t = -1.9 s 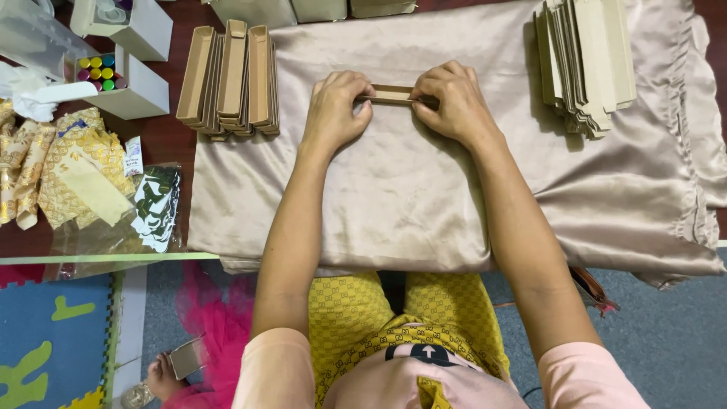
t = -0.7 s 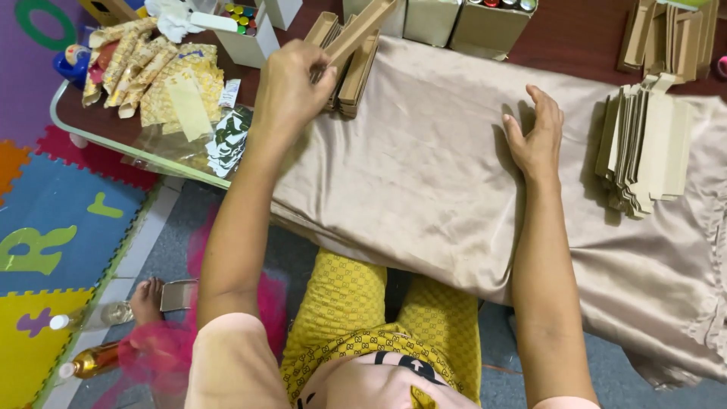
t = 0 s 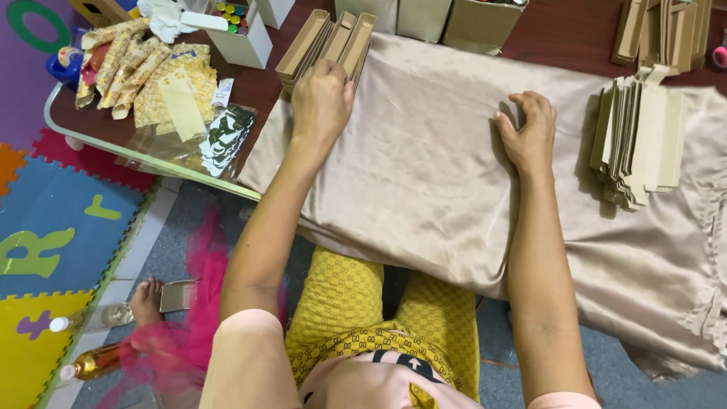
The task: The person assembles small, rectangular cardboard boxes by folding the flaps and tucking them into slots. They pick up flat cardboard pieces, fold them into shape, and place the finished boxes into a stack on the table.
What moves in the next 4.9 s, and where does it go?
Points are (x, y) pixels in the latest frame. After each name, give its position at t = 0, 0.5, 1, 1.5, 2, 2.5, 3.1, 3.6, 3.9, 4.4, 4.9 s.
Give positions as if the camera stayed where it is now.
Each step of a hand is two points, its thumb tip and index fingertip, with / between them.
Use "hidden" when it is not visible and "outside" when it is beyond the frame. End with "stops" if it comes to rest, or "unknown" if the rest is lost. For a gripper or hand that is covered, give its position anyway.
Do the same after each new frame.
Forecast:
narrow brown cardboard box: (658, 136) (658, 136) (658, 136) (660, 123) (669, 117) (511, 70) (470, 108) (474, 107) (468, 114) stops
left hand: (350, 83)/(341, 77) (355, 86)/(344, 82) (474, 126)/(478, 112) (570, 154)/(629, 122) (583, 156)/(634, 117) (467, 69)/(482, 33) (449, 124)/(445, 122) (452, 126)/(463, 106) (438, 122)/(450, 101) (438, 119)/(450, 101) (431, 113)/(452, 86)
right hand: (500, 115)/(510, 97) (502, 116)/(512, 101) (583, 92)/(591, 82) (638, 148)/(623, 153) (686, 133)/(669, 132) (526, 92)/(525, 87) (479, 124)/(480, 122) (464, 128)/(465, 126) (485, 128)/(491, 128) (482, 127)/(488, 117) (502, 118)/(492, 106)

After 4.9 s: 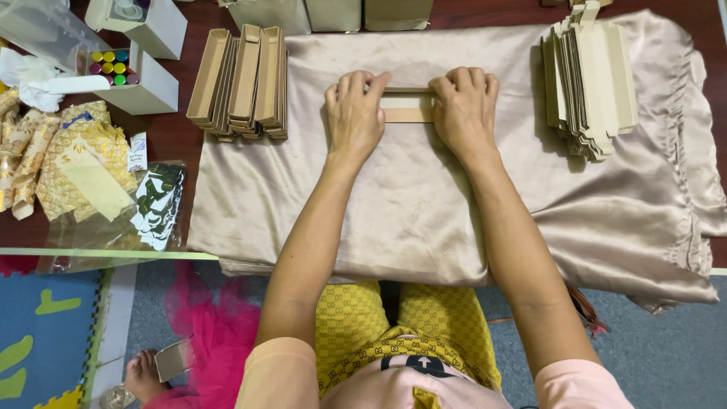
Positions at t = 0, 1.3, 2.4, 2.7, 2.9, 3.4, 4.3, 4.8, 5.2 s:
left hand: (373, 109)/(387, 76) (404, 124)/(389, 90) (398, 130)/(405, 90) (402, 124)/(401, 112) (400, 121)/(400, 116) (400, 122)/(402, 118) (399, 121)/(400, 117) (401, 128)/(398, 121) (402, 131)/(400, 105)
right hand: (448, 96)/(433, 86) (419, 125)/(437, 95) (423, 124)/(421, 109) (422, 116)/(425, 115) (421, 117)/(423, 117) (425, 112)/(424, 99) (419, 125)/(423, 118) (417, 124)/(421, 116) (415, 114)/(418, 94)

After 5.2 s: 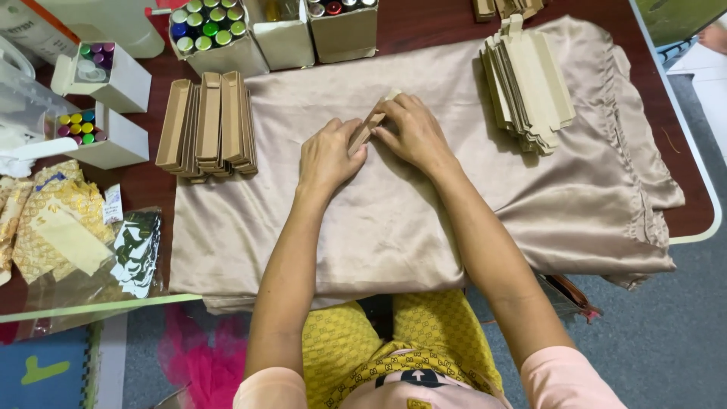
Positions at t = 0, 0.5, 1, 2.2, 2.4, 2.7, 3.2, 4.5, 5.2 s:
narrow brown cardboard box: (362, 132) (365, 144) (372, 146) (366, 139) (365, 139) (364, 138) (363, 142) (372, 160) (374, 171)
left hand: (365, 149)/(360, 125) (362, 146)/(365, 132) (363, 142)/(363, 133) (362, 152)/(359, 147) (356, 151)/(353, 149) (354, 150)/(347, 147) (361, 151)/(360, 146) (368, 151)/(353, 116) (367, 160)/(362, 131)
right hand: (375, 132)/(375, 113) (368, 132)/(367, 127) (377, 129)/(375, 106) (371, 149)/(378, 142) (374, 147)/(380, 143) (376, 148)/(383, 142) (371, 152)/(375, 146) (372, 138)/(381, 112) (374, 135)/(373, 121)

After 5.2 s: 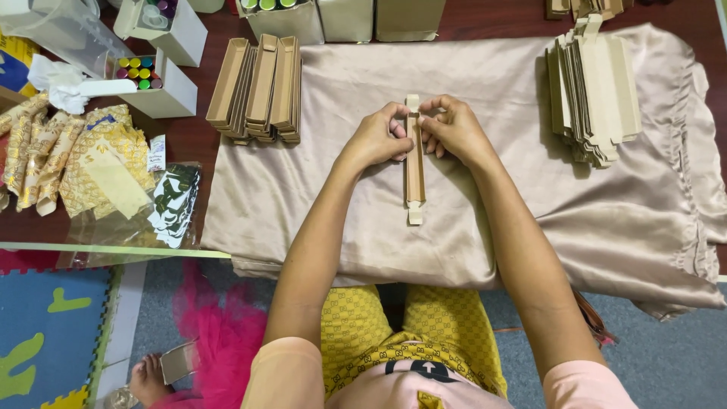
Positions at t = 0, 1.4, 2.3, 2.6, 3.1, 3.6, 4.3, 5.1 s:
narrow brown cardboard box: (415, 160) (415, 165) (416, 159) (419, 160) (418, 133) (415, 119) (416, 153) (417, 163)
left hand: (410, 147)/(408, 117) (411, 143)/(413, 118) (408, 138)/(407, 113) (397, 130)/(404, 114) (394, 139)/(401, 116) (405, 148)/(408, 114) (418, 162)/(409, 116) (415, 167)/(413, 121)
right hand: (421, 123)/(422, 109) (418, 126)/(416, 119) (428, 117)/(419, 104) (400, 143)/(413, 122) (417, 143)/(416, 132) (444, 108)/(450, 103) (423, 134)/(427, 112) (421, 131)/(423, 110)

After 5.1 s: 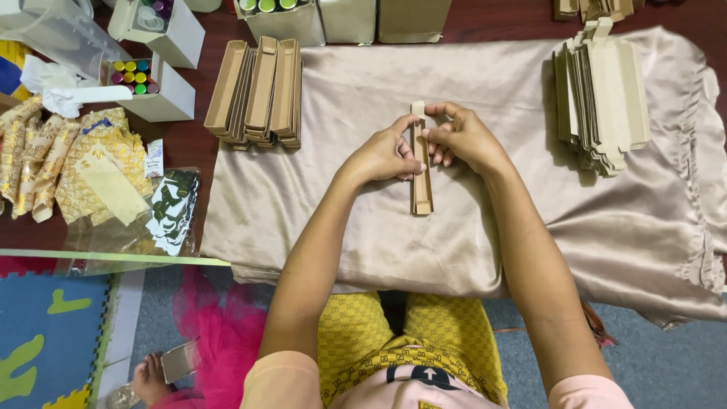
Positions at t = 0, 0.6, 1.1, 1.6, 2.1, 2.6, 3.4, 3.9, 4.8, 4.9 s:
narrow brown cardboard box: (420, 167) (420, 168) (422, 171) (423, 174) (421, 164) (419, 163) (415, 140) (398, 121) (418, 143) (418, 144)
left hand: (419, 171)/(416, 124) (417, 174)/(414, 122) (421, 174)/(424, 123) (423, 177)/(421, 120) (423, 166)/(412, 110) (422, 153)/(414, 112) (403, 153)/(424, 124) (401, 149)/(417, 138) (422, 163)/(430, 158) (417, 151)/(425, 133)
right hand: (425, 134)/(426, 112) (426, 134)/(426, 118) (419, 128)/(426, 129) (432, 127)/(425, 129) (435, 122)/(421, 114) (434, 128)/(426, 116) (434, 144)/(428, 140) (411, 167)/(418, 160) (424, 129)/(426, 114) (423, 133)/(429, 112)

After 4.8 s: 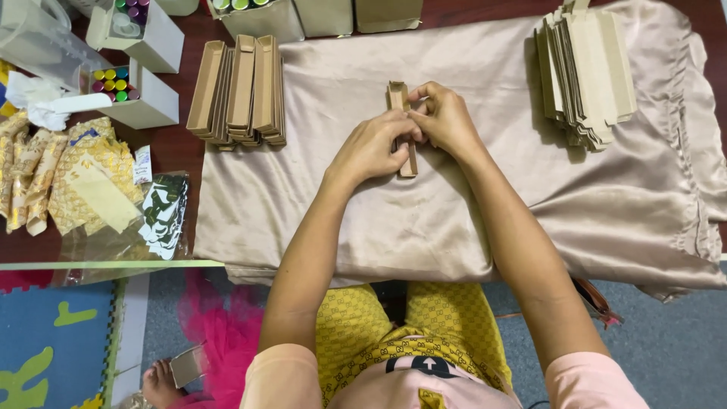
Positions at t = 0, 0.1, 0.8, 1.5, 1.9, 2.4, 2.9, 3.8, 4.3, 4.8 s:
narrow brown cardboard box: (402, 130) (403, 131) (400, 147) (400, 153) (400, 156) (399, 160) (400, 162) (393, 152) (409, 120) (402, 100)
left hand: (407, 149)/(414, 144) (401, 138)/(408, 119) (393, 133)/(392, 103) (394, 131)/(391, 107) (398, 132)/(385, 98) (396, 134)/(397, 113) (399, 133)/(400, 112) (376, 121)/(384, 106) (384, 117)/(393, 101) (357, 111)/(368, 106)
right hand: (408, 116)/(409, 100) (406, 120)/(412, 98) (406, 120)/(400, 104) (407, 115)/(402, 103) (407, 115)/(403, 108) (401, 120)/(400, 115) (402, 119)/(399, 116) (387, 131)/(397, 111) (397, 130)/(398, 103) (432, 110)/(436, 95)

